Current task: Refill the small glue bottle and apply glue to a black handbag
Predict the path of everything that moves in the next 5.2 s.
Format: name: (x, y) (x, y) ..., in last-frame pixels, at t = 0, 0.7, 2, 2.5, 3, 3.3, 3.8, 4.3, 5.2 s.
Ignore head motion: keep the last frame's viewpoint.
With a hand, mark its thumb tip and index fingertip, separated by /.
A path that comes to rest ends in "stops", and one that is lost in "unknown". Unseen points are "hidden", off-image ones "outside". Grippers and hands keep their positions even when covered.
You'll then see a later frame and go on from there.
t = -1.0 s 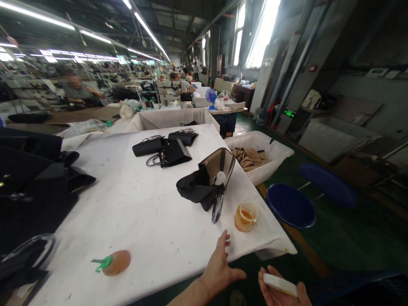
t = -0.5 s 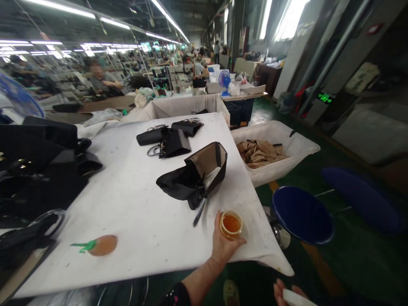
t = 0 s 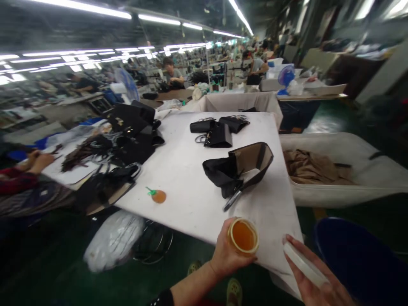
clear jar of amber glue: (243, 238) (156, 258) (123, 278) (102, 271) (84, 279) (86, 282) (68, 272) (60, 283) hidden
white jar lid: hidden (164, 249) (114, 274) (123, 245) (63, 268) (54, 276) (2, 269) (38, 268) (68, 257)
left hand: (255, 259)/(238, 221) (176, 270)/(157, 239) (132, 303)/(136, 253) (109, 300)/(122, 243) (96, 302)/(108, 240) (98, 305)/(111, 242) (78, 299)/(97, 233) (86, 294)/(90, 236) unknown

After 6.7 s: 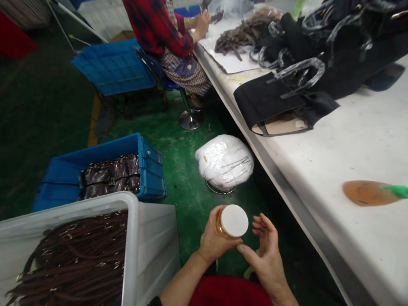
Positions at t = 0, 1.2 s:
clear jar of amber glue: (223, 226) (239, 211)
white jar lid: (235, 220) (244, 205)
left hand: (240, 241)/(222, 208) (240, 212)/(236, 203)
right hand: (241, 243)/(259, 218) (240, 205)/(240, 198)

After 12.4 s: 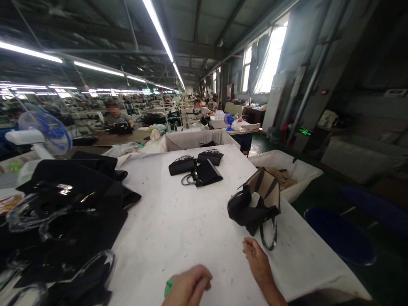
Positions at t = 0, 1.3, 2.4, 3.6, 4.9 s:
black handbag with tan lining: (255, 202) (270, 199) (265, 214) (261, 210) (273, 213)
left hand: (208, 255)/(212, 265) (250, 210)/(251, 209) (240, 199)/(238, 198) (236, 195)/(238, 200) (250, 193)/(248, 196)
right hand: (246, 244)/(243, 242) (261, 195)/(268, 192) (244, 193)/(241, 192) (252, 185)/(254, 187) (253, 186)/(255, 188)

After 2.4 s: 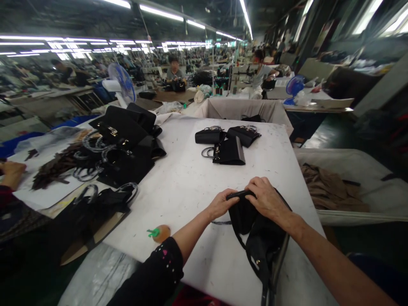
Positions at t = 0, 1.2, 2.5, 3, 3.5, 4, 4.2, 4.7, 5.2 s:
black handbag with tan lining: (260, 234) (259, 225) (271, 240) (266, 232) (269, 232) (270, 228) (269, 228) (263, 212) (267, 217)
left hand: (239, 199)/(240, 195) (238, 193)/(238, 198) (257, 199)/(253, 200) (249, 191)/(249, 194) (252, 194)/(260, 189) (259, 191)/(260, 190) (257, 188)/(257, 191) (236, 187)/(237, 180) (274, 214)/(281, 209)
right hand: (249, 195)/(245, 192) (266, 191)/(267, 194) (266, 191)/(268, 195) (266, 191)/(270, 193) (267, 189)/(267, 193) (267, 187)/(267, 191) (272, 185)/(276, 187) (297, 227)/(304, 211) (296, 220)/(302, 207)

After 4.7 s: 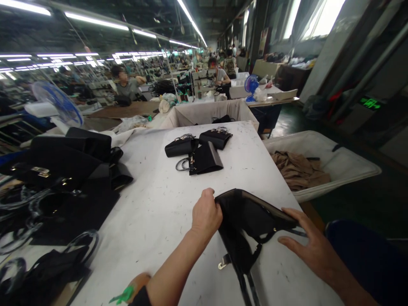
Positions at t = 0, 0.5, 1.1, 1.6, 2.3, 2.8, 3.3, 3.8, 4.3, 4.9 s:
left hand: (214, 204)/(215, 194) (258, 224)/(264, 216) (252, 204)/(253, 205) (247, 195)/(247, 197) (248, 193)/(246, 196) (247, 190)/(245, 194) (242, 189)/(243, 193) (240, 201)/(243, 192) (238, 194)/(237, 196) (238, 191)/(236, 194)
right hand: (283, 231)/(284, 210) (280, 222)/(282, 206) (281, 213)/(280, 204) (278, 207)/(277, 203) (274, 204)/(274, 201) (273, 199)/(272, 203) (258, 193)/(260, 197) (255, 195)/(259, 200) (257, 198)/(260, 203) (248, 195)/(249, 195)

